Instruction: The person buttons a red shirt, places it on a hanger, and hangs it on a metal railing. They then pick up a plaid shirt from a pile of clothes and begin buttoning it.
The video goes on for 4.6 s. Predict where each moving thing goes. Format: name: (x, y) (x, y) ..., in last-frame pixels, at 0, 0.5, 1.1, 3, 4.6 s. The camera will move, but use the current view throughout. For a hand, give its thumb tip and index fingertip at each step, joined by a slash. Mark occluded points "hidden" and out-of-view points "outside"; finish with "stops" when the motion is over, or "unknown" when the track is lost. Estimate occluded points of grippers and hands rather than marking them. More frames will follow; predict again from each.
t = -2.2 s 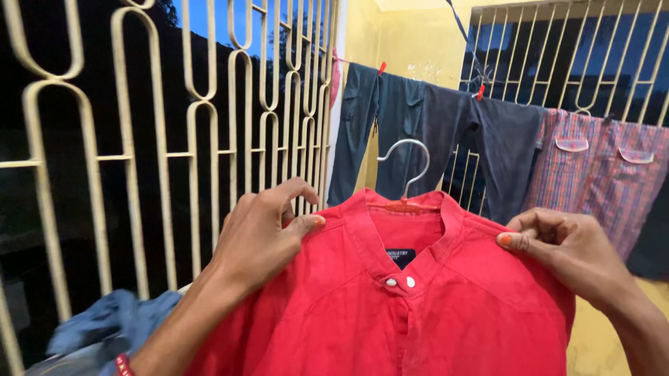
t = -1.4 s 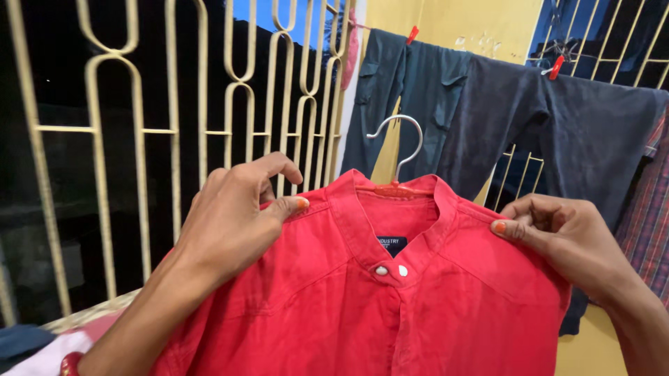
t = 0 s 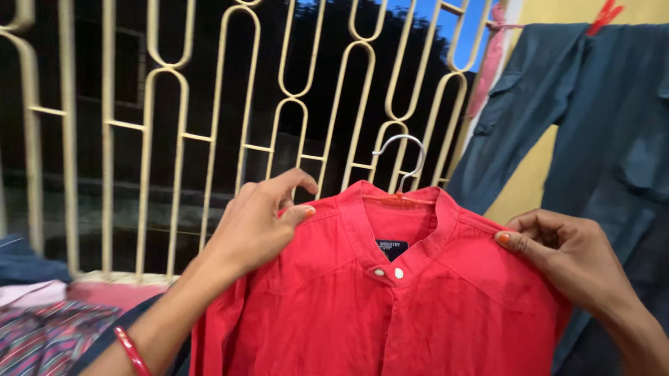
red shirt on a hanger: (385, 298) (367, 300) (367, 299) (667, 211) outside
left hand: (310, 210)/(310, 191) (272, 203)/(289, 177) (285, 195)/(289, 180) (589, 3)/outside outside
right hand: (502, 231)/(503, 239) (488, 228)/(482, 222) (500, 233)/(507, 219) outside unknown

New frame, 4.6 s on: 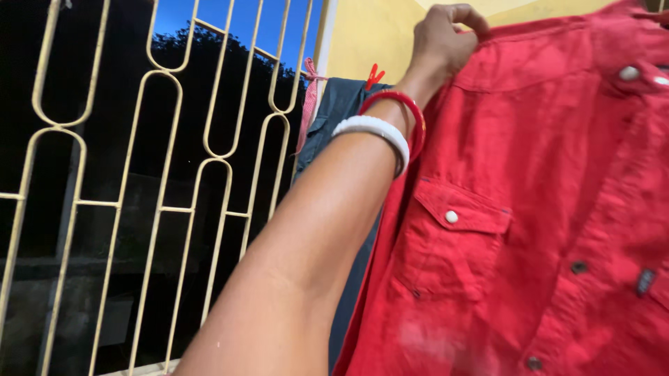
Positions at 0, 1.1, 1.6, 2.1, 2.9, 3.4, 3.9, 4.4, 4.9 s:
red shirt on a hanger: (533, 204) (526, 221) (520, 228) (534, 246) (543, 261) (554, 291) (547, 312) (532, 313) (537, 322)
left hand: (467, 39)/(485, 31) (417, 68)/(436, 65) (429, 80)/(451, 76) (418, 118)/(434, 112) (426, 131)/(464, 121) (418, 174)/(444, 154) (425, 203)/(438, 159) (420, 232)/(455, 186) (407, 313)/(440, 278)

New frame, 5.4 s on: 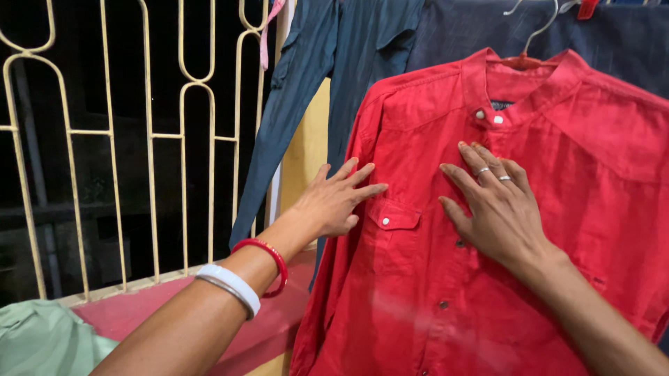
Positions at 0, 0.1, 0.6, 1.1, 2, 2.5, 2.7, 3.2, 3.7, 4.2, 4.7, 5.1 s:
left hand: (348, 219)/(383, 184) (339, 219)/(363, 194) (330, 223)/(354, 179) (328, 256)/(350, 215) (348, 249)/(366, 202) (380, 263)/(405, 221) (375, 266)/(395, 229) (313, 288)/(325, 241) (170, 335)/(178, 273) (118, 365)/(121, 306) outside/(50, 360) outside
right hand: (446, 203)/(447, 172) (437, 213)/(434, 183) (405, 197)/(407, 171) (386, 256)/(383, 230) (403, 221)/(408, 190) (419, 223)/(422, 200) (407, 253)/(409, 229) (329, 277)/(330, 243) (187, 329)/(189, 279) (137, 363)/(137, 311) outside/(66, 357) outside/(51, 365)

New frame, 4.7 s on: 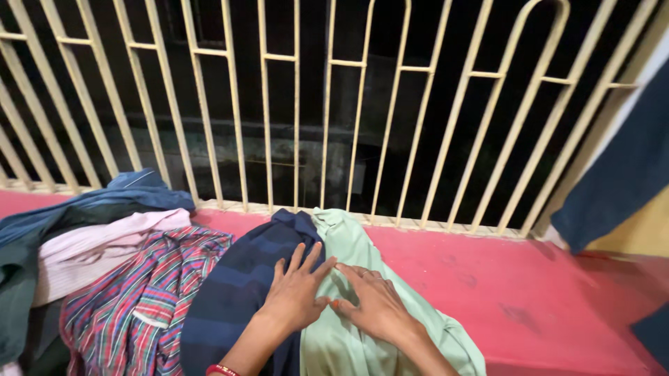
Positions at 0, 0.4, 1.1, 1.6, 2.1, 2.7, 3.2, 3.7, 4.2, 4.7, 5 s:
light green garment: (382, 292) (382, 292) (382, 292) (382, 292) (384, 281) (387, 272) (376, 259) (396, 264) (395, 268) (400, 275) (416, 281)
left hand: (326, 303)/(332, 257) (309, 275)/(301, 253) (296, 266)/(301, 247) (300, 263)/(296, 240) (307, 257)/(313, 224) (339, 259)/(340, 241) (337, 260)/(337, 234) (337, 259)/(336, 232) (331, 261)/(329, 237) (330, 259)/(326, 236) (331, 259)/(328, 244)
right hand: (339, 305)/(342, 262) (321, 286)/(328, 256) (313, 272)/(318, 255) (334, 271)/(353, 254) (350, 264)/(362, 260) (405, 263)/(413, 257) (373, 275)/(372, 245) (408, 271)/(417, 242) (418, 264)/(410, 238) (365, 269)/(370, 247) (411, 277)/(398, 256)

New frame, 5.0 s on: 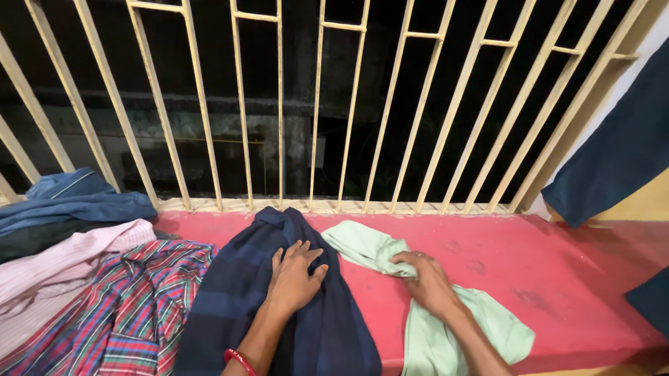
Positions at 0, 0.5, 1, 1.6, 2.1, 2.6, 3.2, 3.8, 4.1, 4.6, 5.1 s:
light green garment: (434, 303) (492, 302) (484, 311) (384, 264) stops
left hand: (324, 269)/(318, 251) (322, 273)/(316, 255) (320, 271)/(316, 255) (198, 289)/(196, 251) (131, 286)/(122, 250) (129, 294)/(124, 265) (21, 268)/(26, 245) outside outside outside (4, 289)/(13, 247)
right hand: (412, 281)/(396, 259) (481, 227)/(470, 208) (431, 264)/(437, 239) (206, 305)/(221, 268) (176, 300)/(197, 265) (119, 263)/(108, 225) (22, 262)/outside (3, 256)/(26, 225) outside/(13, 252) outside/(16, 247) (20, 277)/(42, 238)

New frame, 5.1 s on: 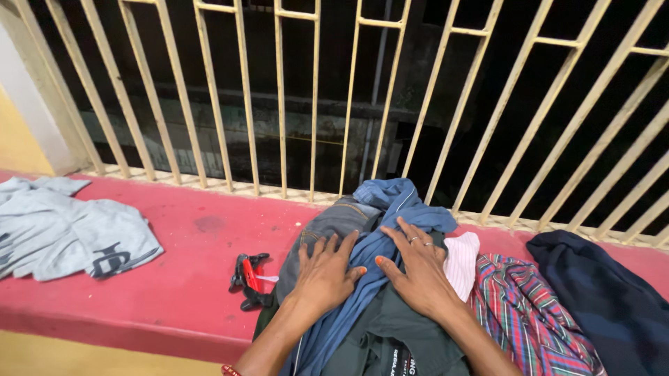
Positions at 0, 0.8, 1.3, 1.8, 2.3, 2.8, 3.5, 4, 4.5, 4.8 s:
red and purple plaid shirt: (528, 316) (528, 316) (528, 316) outside (550, 354) (509, 312) (502, 332) (520, 336) (487, 346) outside
left hand: (361, 272)/(353, 234) (363, 270)/(369, 232) (488, 310)/(483, 271) (486, 306)/(479, 279) (520, 250)/(517, 250) (450, 219)/(463, 216) (440, 259)/(439, 239) (375, 226)/(390, 207) (350, 232)/(365, 214) (305, 250)/(320, 231)
right hand: (380, 264)/(384, 230) (398, 252)/(409, 222) (489, 321)/(522, 281) (526, 307)/(535, 279) (520, 276)/(532, 242) (468, 265)/(502, 223) (498, 255)/(497, 263) (501, 284)/(512, 246) (522, 282)/(504, 253) (533, 311)/(562, 260)

